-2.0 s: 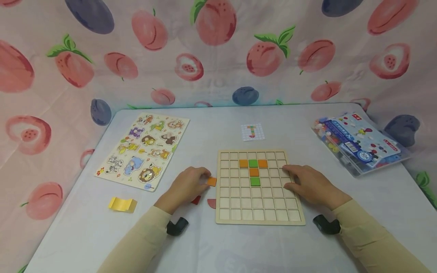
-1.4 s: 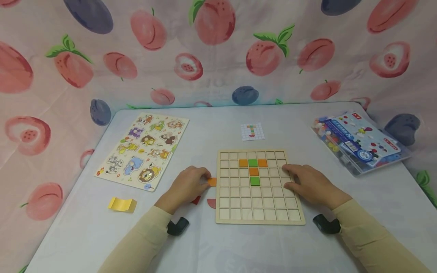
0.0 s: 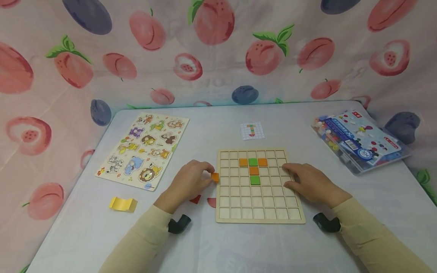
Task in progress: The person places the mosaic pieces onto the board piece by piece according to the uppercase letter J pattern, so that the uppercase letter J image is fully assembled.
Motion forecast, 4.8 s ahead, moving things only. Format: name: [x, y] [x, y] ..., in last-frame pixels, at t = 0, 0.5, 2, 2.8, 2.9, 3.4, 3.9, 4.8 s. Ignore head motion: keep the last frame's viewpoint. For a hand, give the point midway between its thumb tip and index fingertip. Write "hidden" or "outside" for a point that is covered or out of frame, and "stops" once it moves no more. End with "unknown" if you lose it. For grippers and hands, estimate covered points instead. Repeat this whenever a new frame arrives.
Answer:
orange square tile: [214, 177] [220, 180] [239, 185] [247, 187] [247, 188] [250, 189] [251, 189] [254, 191]
left hand: [214, 176] [219, 178] [239, 183] [248, 186] [249, 187] [251, 188] stops

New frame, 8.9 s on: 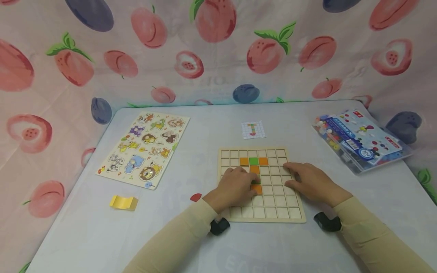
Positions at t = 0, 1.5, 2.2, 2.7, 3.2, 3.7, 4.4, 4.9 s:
left hand: [259, 188] [240, 180] [224, 181] [216, 185] [212, 190] [215, 194] [215, 194] [215, 191]

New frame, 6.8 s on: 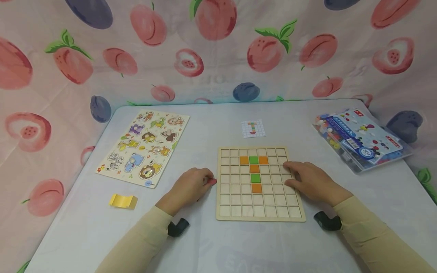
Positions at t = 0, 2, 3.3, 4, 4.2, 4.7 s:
red quarter-circle tile: [212, 182] [227, 181] [245, 191] [250, 195] [252, 195] [254, 196]
left hand: [215, 181] [229, 180] [247, 190] [251, 194] [252, 194] [255, 196]

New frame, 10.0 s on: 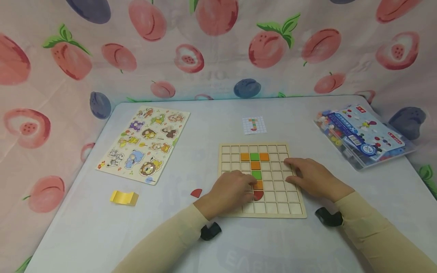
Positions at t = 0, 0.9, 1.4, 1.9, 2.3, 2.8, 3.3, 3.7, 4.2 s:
red quarter-circle tile: [197, 193] [197, 193] [197, 193] [197, 193] [197, 192] [200, 186] [202, 184] [205, 181] [206, 181]
left hand: [255, 190] [224, 183] [213, 185] [206, 190] [203, 191] [206, 188] [209, 184] stops

